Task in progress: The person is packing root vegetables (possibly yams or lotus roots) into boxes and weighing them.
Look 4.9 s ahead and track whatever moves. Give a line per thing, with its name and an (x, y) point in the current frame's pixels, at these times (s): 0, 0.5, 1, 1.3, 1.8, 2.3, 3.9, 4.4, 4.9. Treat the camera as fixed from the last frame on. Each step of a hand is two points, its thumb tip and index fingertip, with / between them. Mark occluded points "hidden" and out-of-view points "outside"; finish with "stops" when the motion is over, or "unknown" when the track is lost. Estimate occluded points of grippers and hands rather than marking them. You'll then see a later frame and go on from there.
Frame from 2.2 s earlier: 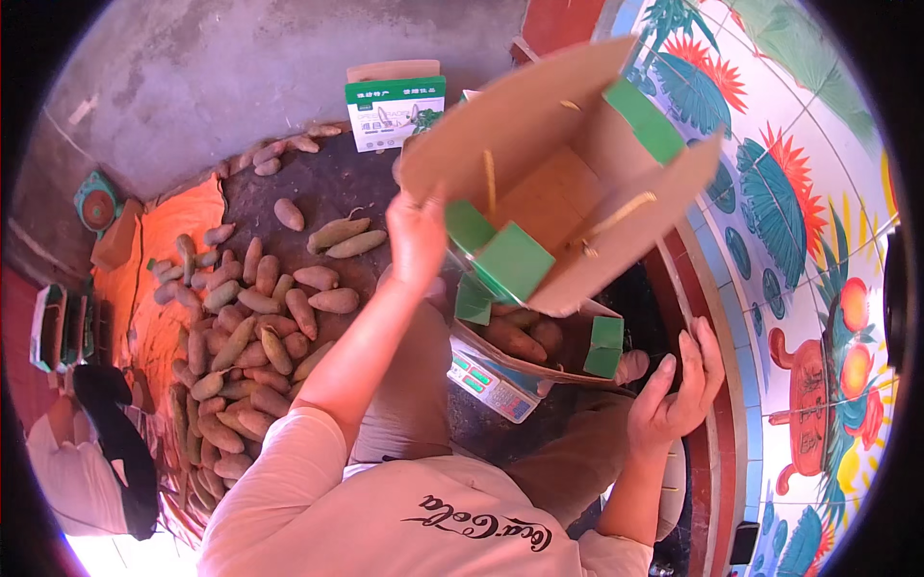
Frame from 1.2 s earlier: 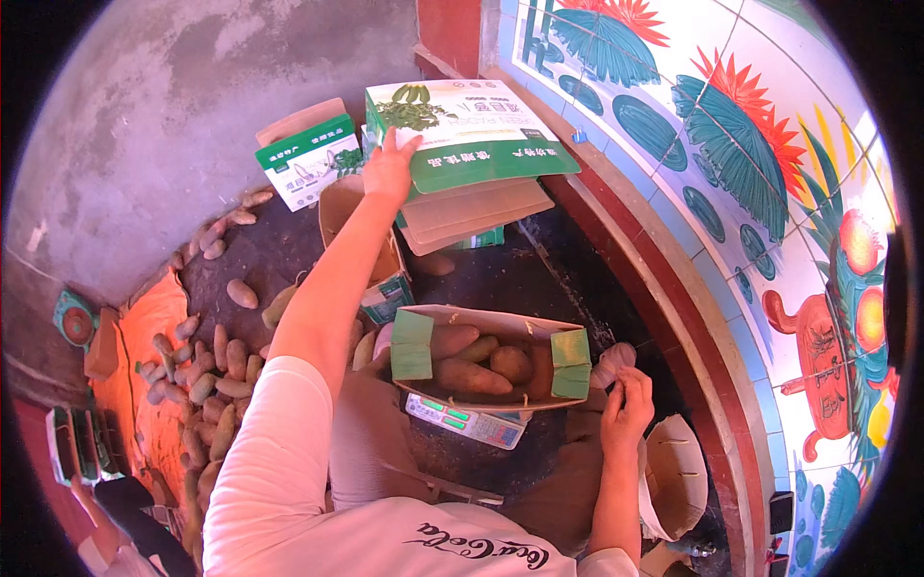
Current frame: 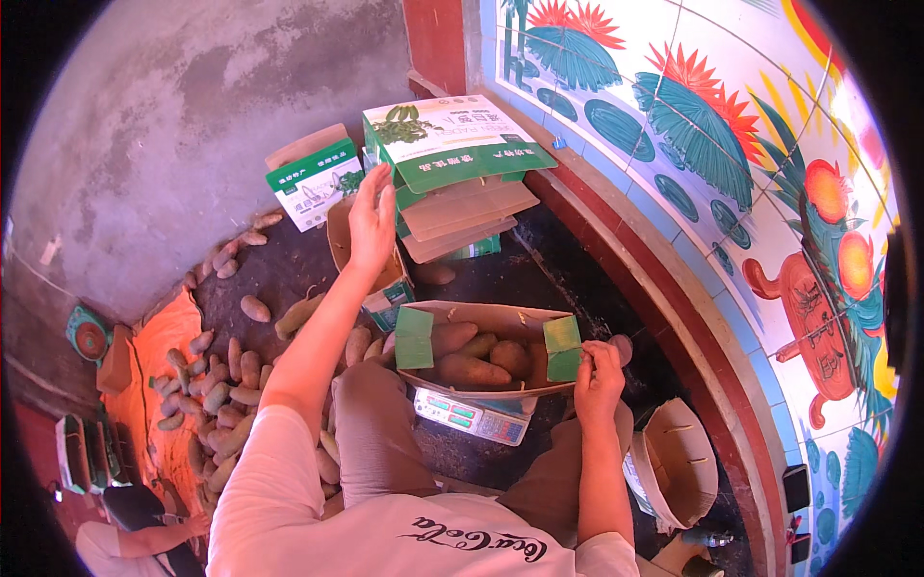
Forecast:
empty open-top carton with yellow handles: (671, 464) (671, 464) (671, 464) (671, 464) (671, 464) (671, 464) (660, 470) (653, 466) (672, 458)
left hand: (394, 196)/(385, 165) outside/(73, 482) outside/(100, 495) outside/(119, 480) outside/(113, 501) outside/(102, 517) (382, 323)/(376, 297) (411, 318)/(414, 300) (422, 314)/(425, 303)
right hand: (592, 359)/(591, 349) (584, 354)/(583, 345) (591, 356)/(590, 348) (590, 353)/(587, 345) (592, 358)/(590, 350) (673, 413)/(674, 405) (643, 494)/(646, 494) (623, 492)/(628, 489) (644, 485)/(652, 476)

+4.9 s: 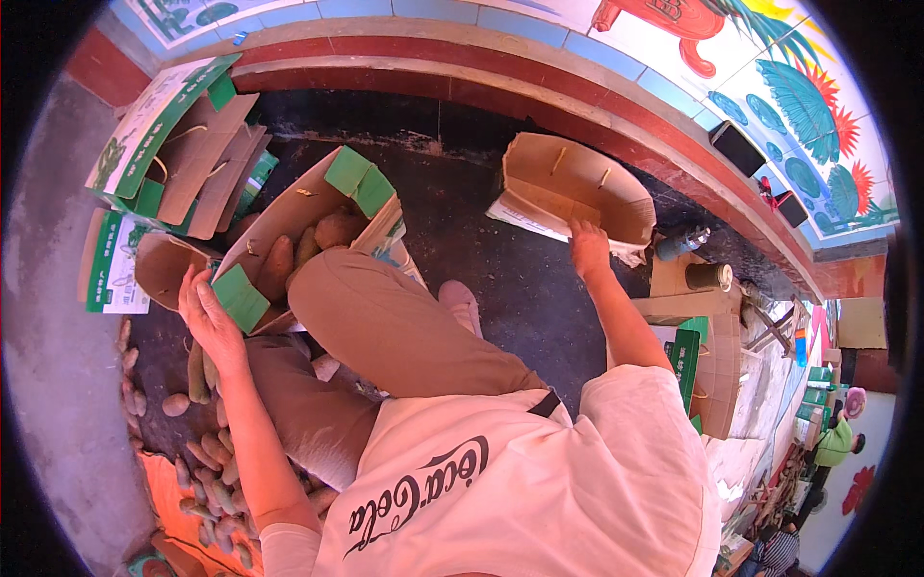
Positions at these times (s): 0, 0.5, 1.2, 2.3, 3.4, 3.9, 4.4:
green and white carton with open flaps: (690, 368) (690, 368) (658, 370) (399, 131) hidden (37, 210) (115, 105)
left hand: (202, 285)/(207, 272) (211, 271)/(219, 257) (203, 280)/(218, 268) (246, 278)/(234, 264) (213, 302)/(195, 209) (125, 248)/(109, 196) (121, 160)/(116, 153)
right hand: (576, 238)/(575, 225) (675, 300)/(694, 284) (680, 315)/(689, 312) (804, 128)/(785, 102) (309, 319)/(261, 302) (309, 304)/(267, 311) (398, 238)/(367, 225)

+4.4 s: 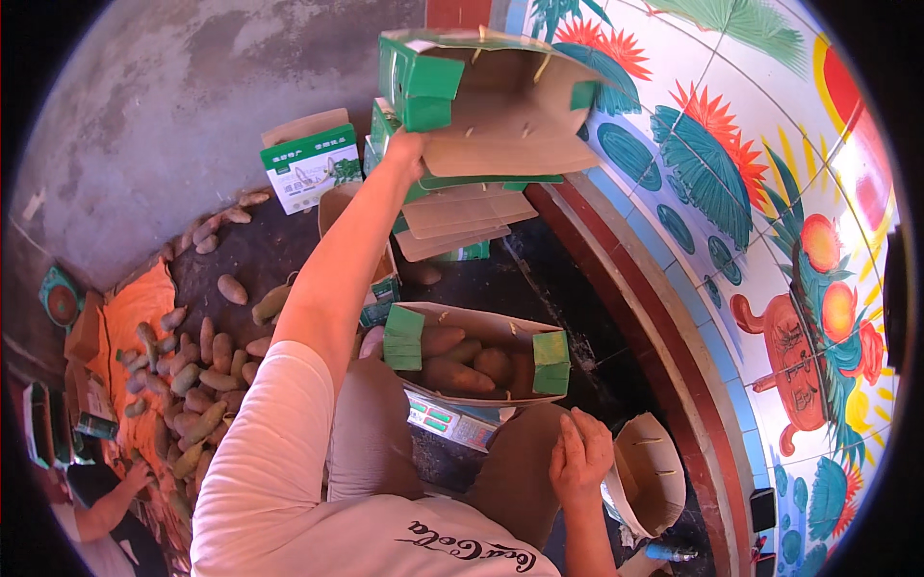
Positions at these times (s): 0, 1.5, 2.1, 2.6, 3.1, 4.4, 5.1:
green and white carton with open flaps: (488, 104) (488, 130) stops
left hand: (435, 133)/(434, 119) (437, 270)/(428, 249) (398, 309)/(391, 286) (406, 307)/(396, 285) (407, 304)/(398, 285) (401, 305)/(400, 290) (395, 304)/(400, 299)
right hand: (570, 437)/(569, 419) outside unknown

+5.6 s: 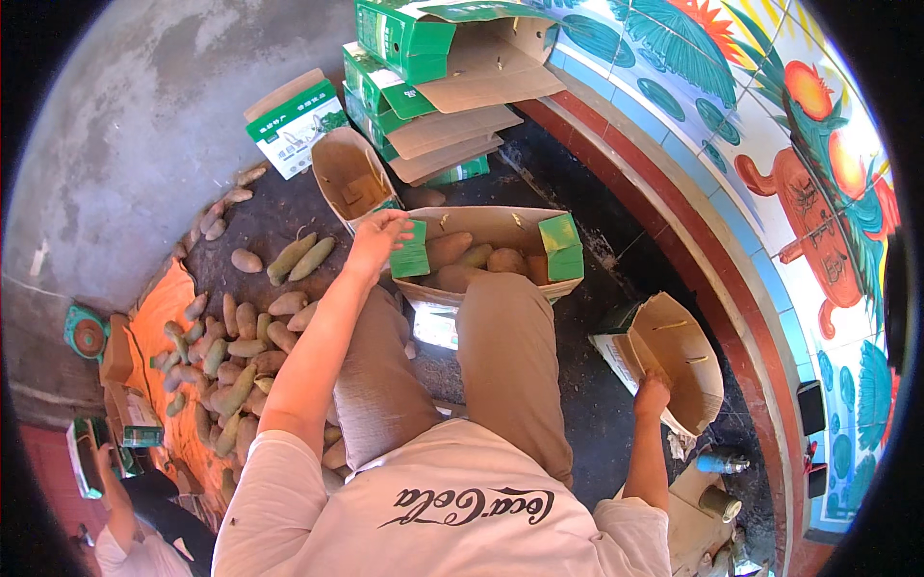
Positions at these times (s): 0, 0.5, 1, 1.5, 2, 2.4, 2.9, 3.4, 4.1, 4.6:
empty open-top carton with yellow handles: (664, 361) (665, 348) (656, 355) (661, 354) (623, 213) (384, 196) (235, 199) (251, 224) (296, 214) (298, 213)
left hand: (402, 220)/(409, 218) (395, 219)/(403, 217) (398, 219)/(405, 217) (421, 222)/(425, 218) (492, 267)/(469, 182) (283, 269)/(293, 246) (207, 309)/(214, 296) (257, 289)/(262, 285) (323, 237)/(327, 241) (330, 243)/(340, 241)
right hand: (646, 379)/(650, 377) (657, 383)/(662, 379) (639, 388)/(644, 387) (650, 403)/(656, 400) (645, 327)/(641, 307) (474, 282)/(454, 261) (480, 247)/(459, 228) (503, 251)/(495, 236) (531, 263)/(524, 246) (522, 258)/(517, 242)

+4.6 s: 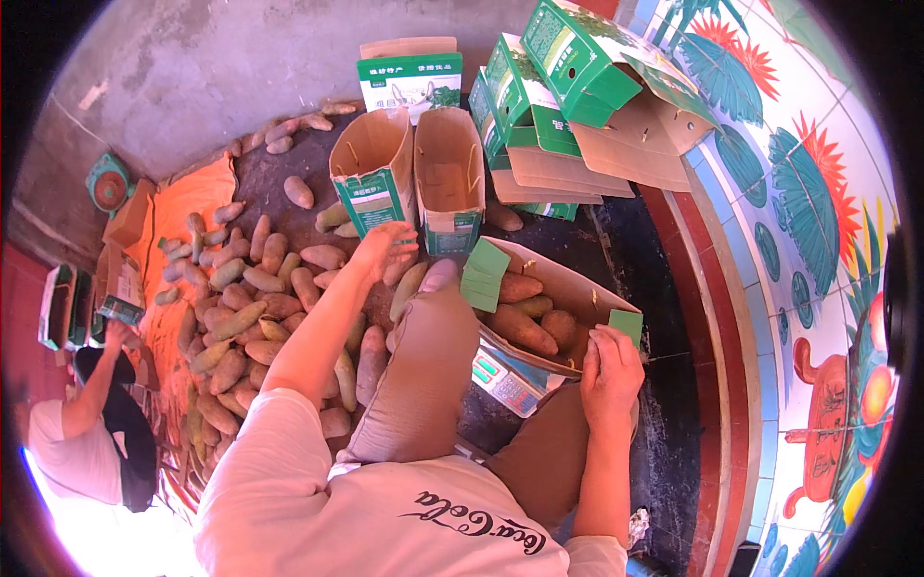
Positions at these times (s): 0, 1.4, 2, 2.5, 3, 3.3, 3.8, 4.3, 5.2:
green-flapped carton of sweet potatoes: (549, 310) (547, 306) (539, 303) (566, 330) (635, 451) (603, 541) outside outside hidden
left hand: (404, 225)/(413, 227) (485, 330)/(490, 325) (484, 329)/(484, 328) (516, 323)/(514, 317) (614, 418)/(623, 414) (588, 517)/(588, 515) (624, 486)/(628, 481) (569, 349)/(572, 346) (511, 292)/(519, 292)
right hand: (597, 347)/(602, 333) (577, 365)/(584, 358) (589, 289)/(590, 282) (615, 344)/(615, 340) (648, 490)/(650, 493) outside outside (643, 558)/(649, 553) (670, 339)/(670, 331)

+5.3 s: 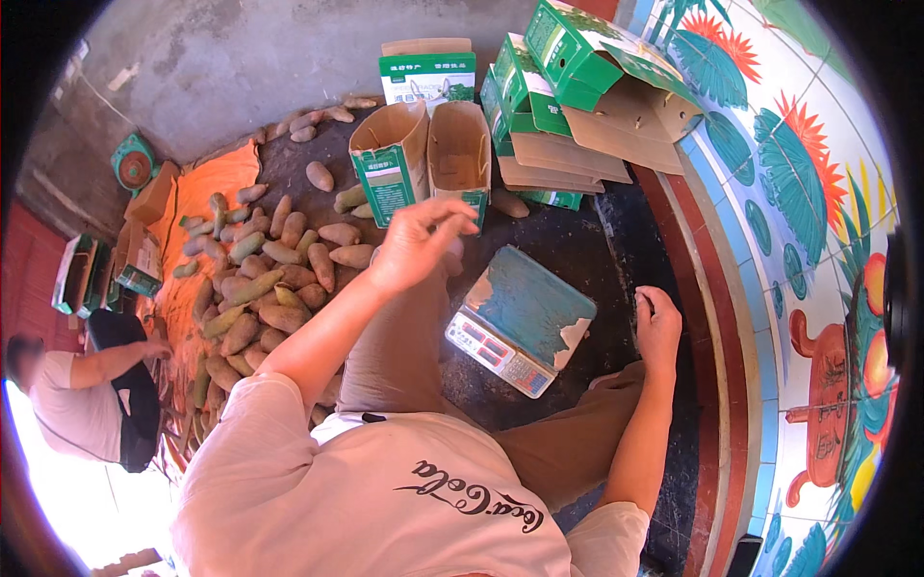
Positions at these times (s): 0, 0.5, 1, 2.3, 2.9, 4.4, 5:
empty open-top carton with yellow handles: (391, 159) (391, 159) (388, 158) (399, 133) (552, 259) (552, 290) (554, 294)
left hand: (462, 220)/(474, 219) (396, 192)/(399, 188) (387, 176)/(379, 150) (393, 100)/(378, 108) (572, 215)/(557, 213) (520, 328)/(520, 329) (523, 280)/(521, 266)
right hand: (646, 297)/(647, 289) (655, 274)/(655, 265) (620, 300)/(623, 293) (628, 290)/(632, 282) (629, 309)/(640, 316) (615, 309)/(626, 303) (598, 309)/(606, 305)

